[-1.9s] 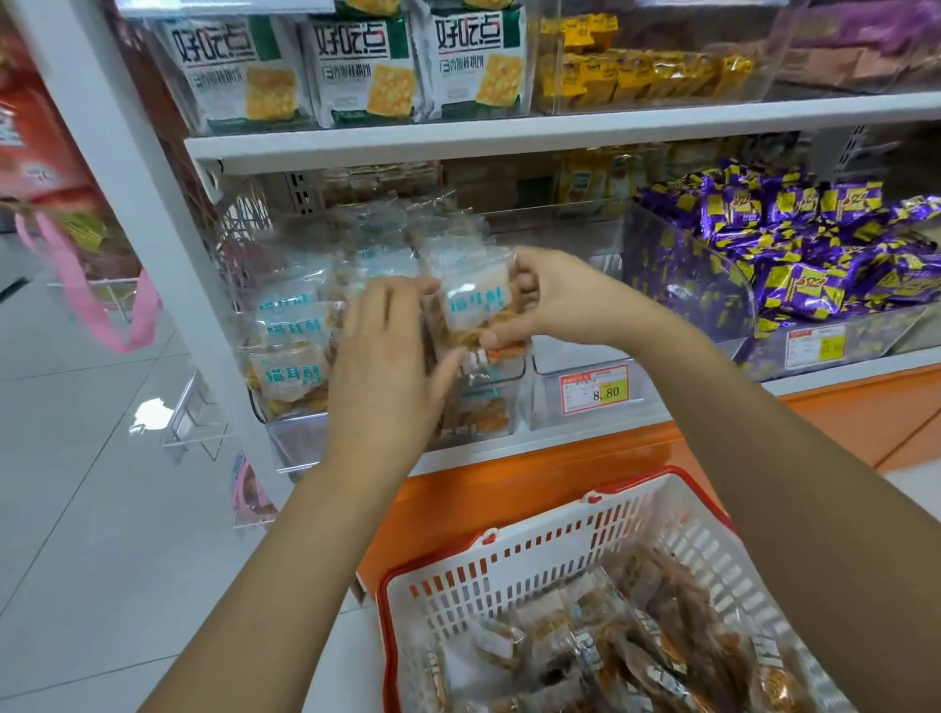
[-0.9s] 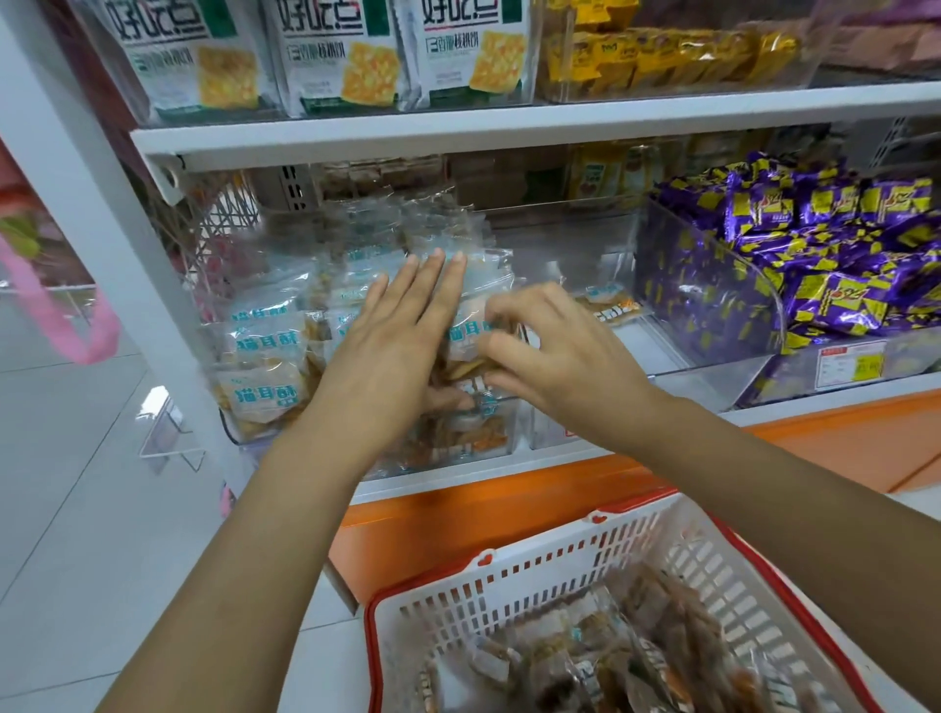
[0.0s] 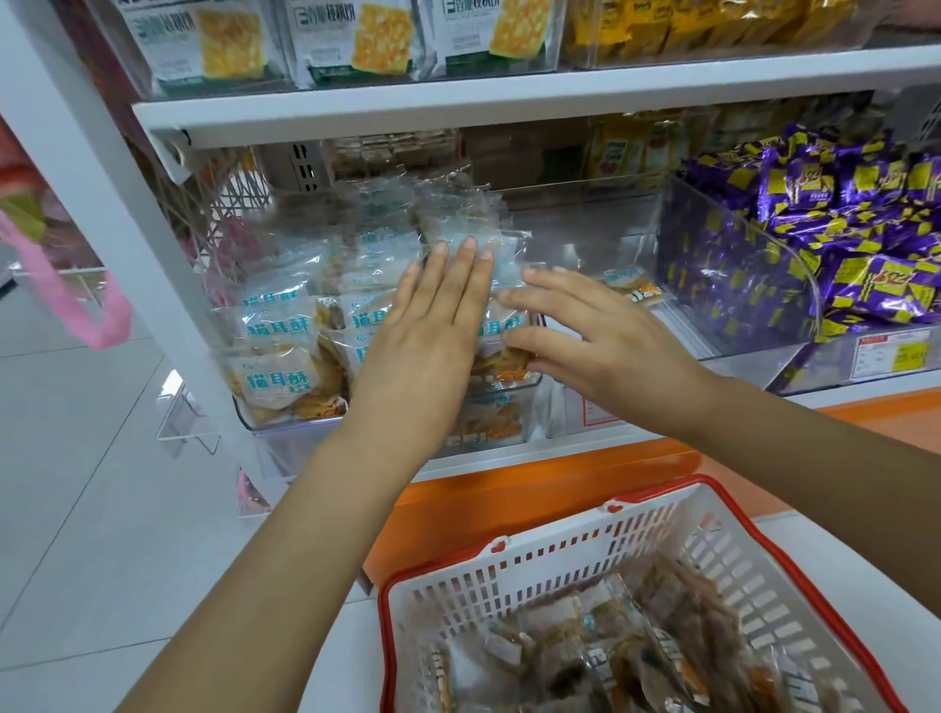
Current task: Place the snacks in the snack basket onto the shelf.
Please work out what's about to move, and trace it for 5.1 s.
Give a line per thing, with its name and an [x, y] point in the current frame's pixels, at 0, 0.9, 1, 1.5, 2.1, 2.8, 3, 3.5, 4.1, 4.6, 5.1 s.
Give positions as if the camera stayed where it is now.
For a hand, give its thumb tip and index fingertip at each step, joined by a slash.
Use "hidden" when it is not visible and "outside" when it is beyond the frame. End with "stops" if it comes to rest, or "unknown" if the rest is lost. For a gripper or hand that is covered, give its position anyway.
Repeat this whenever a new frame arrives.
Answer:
white shopping basket with red rim: [617, 632] [617, 632] [617, 632] [617, 632] [621, 710] outside outside [616, 588] stops
clear snack packet with teal lettering: [497, 335] [495, 353] [487, 354] stops
pair of clear snack packets with teal lettering: hidden hidden hidden hidden hidden hidden hidden [583, 599] [730, 625] [778, 569] [813, 517]
left hand: [451, 332]/[485, 227] [501, 382]/[455, 275] [478, 386]/[419, 288] [465, 418]/[391, 326] [440, 630]/[434, 611] [433, 585]/[422, 607] [433, 591]/[425, 598] [559, 597]/[558, 643] [672, 569]/[640, 515] [679, 550]/[667, 526] [713, 497]/[683, 472]
right hand: [532, 350]/[511, 325] [534, 381]/[517, 354] [521, 388]/[495, 344] [480, 427]/[463, 359] [615, 658]/[618, 603] [565, 622]/[563, 597] [565, 638]/[568, 624] [562, 619]/[549, 576] [667, 570]/[627, 522] [710, 497]/[682, 436] [730, 484]/[690, 401]

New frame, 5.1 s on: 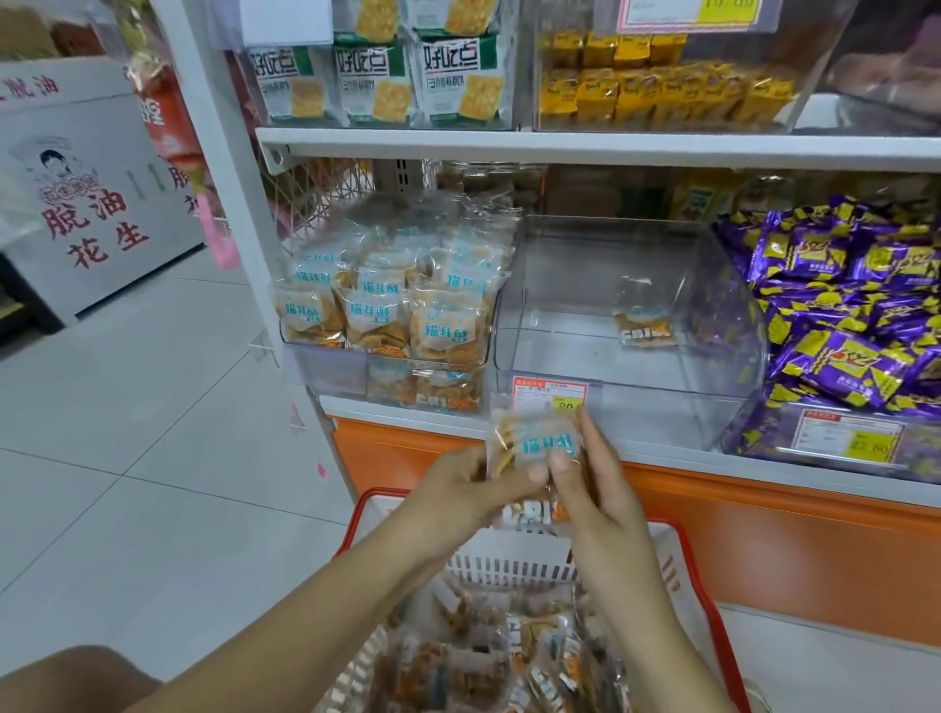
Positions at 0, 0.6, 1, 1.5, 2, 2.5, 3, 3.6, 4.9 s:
clear snack packet with teal lettering: [644, 323] [644, 323] [644, 323] [644, 323] [644, 323] [644, 323] [618, 340] [556, 297] [556, 293]
pair of clear snack packets with teal lettering: [537, 463] [551, 313] [547, 324] [563, 267] [549, 284] [549, 279] [549, 279] hidden hidden
left hand: [547, 471]/[553, 457] [527, 302]/[547, 327] [529, 282]/[539, 345] [545, 370]/[550, 353] [522, 382]/[535, 375] [522, 378]/[535, 372] [523, 377]/[538, 368] [527, 367]/[538, 359] [520, 365]/[541, 352]
right hand: [551, 459]/[572, 401] [555, 336]/[547, 317] [541, 385]/[545, 330] [561, 282]/[575, 280] [550, 321]/[577, 306] [581, 302]/[593, 302] [614, 354]/[633, 348] [537, 305]/[562, 302] [532, 328]/[557, 314]

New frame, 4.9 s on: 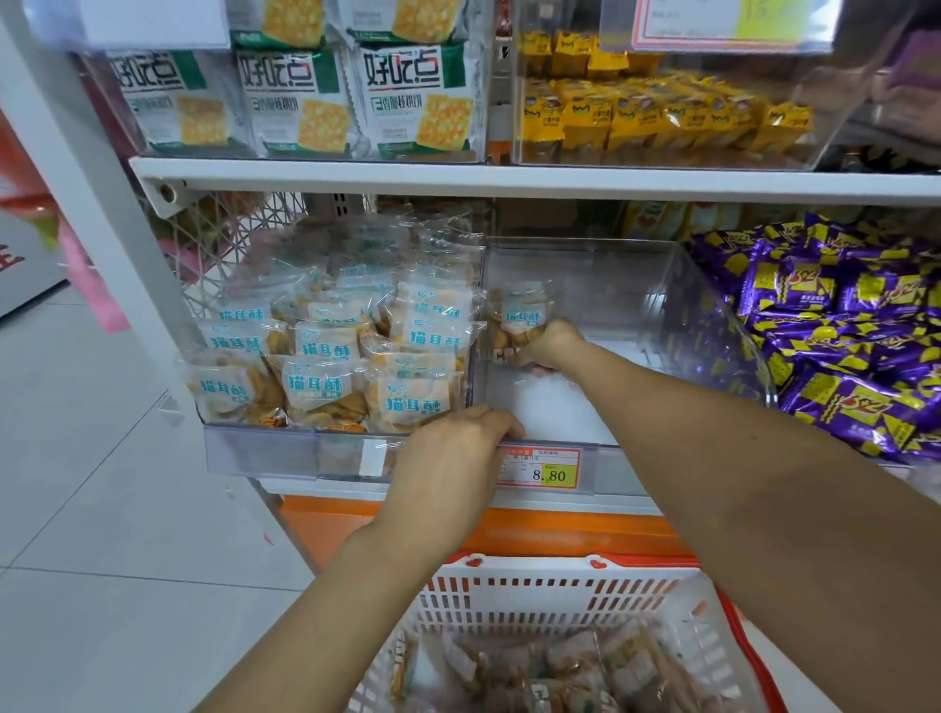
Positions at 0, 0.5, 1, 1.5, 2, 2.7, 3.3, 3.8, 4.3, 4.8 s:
pair of clear snack packets with teal lettering: hidden hidden hidden outside [549, 627] [594, 591] [574, 576] [604, 410] [530, 353] [522, 350]
left hand: [505, 435]/[528, 415] [486, 591]/[444, 625] outside outside [511, 594]/[538, 635] [590, 685]/[591, 604] [594, 599]/[613, 561] [542, 472]/[521, 420] [485, 453]/[485, 425] [481, 456]/[484, 425]
right hand: [502, 363]/[526, 343] [537, 414]/[583, 440] outside outside/[616, 688] [548, 667]/[556, 623] [608, 600]/[586, 565] [571, 558]/[591, 522] [602, 439]/[592, 399] [522, 372]/[535, 364] [509, 382]/[526, 349]

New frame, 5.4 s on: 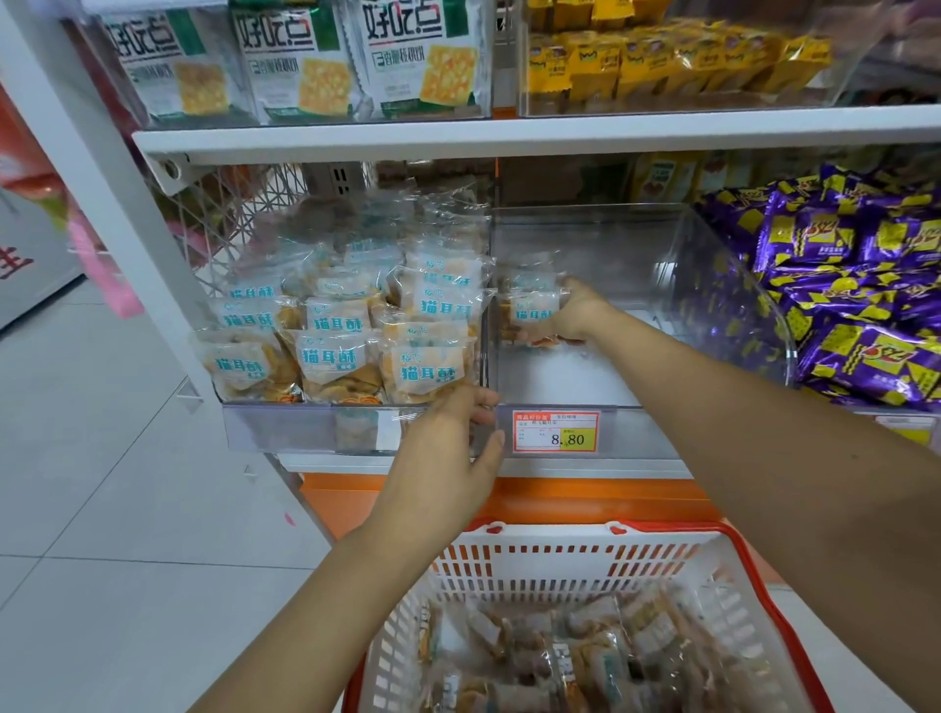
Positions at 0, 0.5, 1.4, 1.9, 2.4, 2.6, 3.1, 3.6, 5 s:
clear snack packet with teal lettering: hidden hidden hidden hidden [553, 683] [556, 685] [546, 573] [526, 522] [596, 436]
clear snack packet with teal lettering: hidden hidden outside outside outside outside outside [761, 600] [645, 499]
left hand: [496, 424]/[500, 390] [495, 426]/[499, 392] [493, 498]/[479, 522] [406, 675]/[384, 673] [415, 684]/[377, 701] outside [567, 655]/[550, 614] [521, 534]/[545, 531] [633, 551]/[635, 394]
right hand: [518, 338]/[543, 295] [514, 332]/[539, 329] [576, 415]/[621, 443] outside outside outside/[630, 687] [610, 633]/[571, 589] [757, 541]/[704, 517] [637, 526]/[603, 423]

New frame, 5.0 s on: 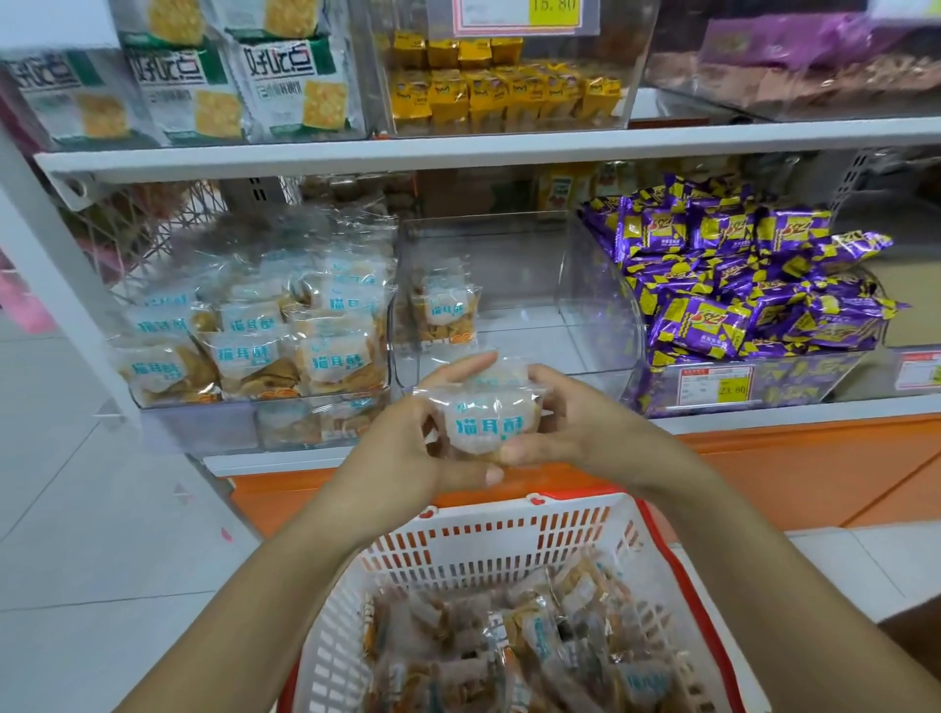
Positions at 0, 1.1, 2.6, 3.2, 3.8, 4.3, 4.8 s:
clear snack packet with teal lettering: [482, 400] [452, 324] [446, 312] stops
clear snack packet with teal lettering: [488, 423] [450, 348] [447, 338] stops
clear snack packet with teal lettering: hidden hidden hidden [408, 656] [400, 616] [391, 598] [378, 583]
left hand: [503, 481]/[499, 356] [437, 404]/[435, 350] [340, 697]/[312, 701] outside/[420, 648] [403, 596]/[397, 598] [392, 591]/[397, 600] [375, 569]/[385, 566]
right hand: [497, 454]/[482, 386] [449, 361]/[460, 328] [525, 695]/[510, 639] outside/[479, 674] outside outside [497, 615]/[478, 603]

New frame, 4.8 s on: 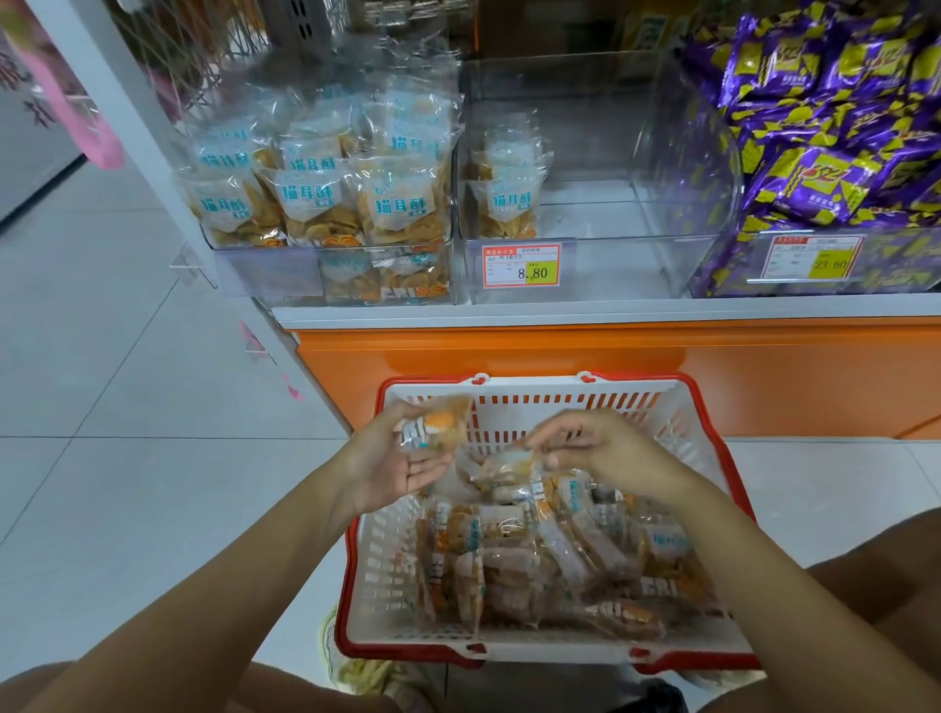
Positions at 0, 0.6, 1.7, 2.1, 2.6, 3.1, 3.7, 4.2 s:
clear snack packet with teal lettering: [434, 428] [471, 363] [521, 257] [537, 211] [513, 185] [510, 223] stops
clear snack packet with teal lettering: [510, 470] [530, 359] hidden hidden hidden [507, 196] stops
clear snack packet with teal lettering: hidden hidden hidden hidden hidden [571, 471] [571, 471] [564, 489]
left hand: [432, 415]/[440, 417] [468, 374]/[492, 366] [503, 279]/[521, 262] [530, 221]/[506, 181] [481, 233]/[482, 248] [498, 249]/[497, 256] [498, 304]/[502, 312] [404, 489]/[394, 477]
right hand: [543, 462]/[527, 450] [523, 391]/[537, 331] [566, 234]/[546, 235] [550, 242]/[542, 200] [503, 221]/[518, 189] [520, 250]/[522, 241] [534, 238]/[556, 253] [563, 542]/[578, 532]

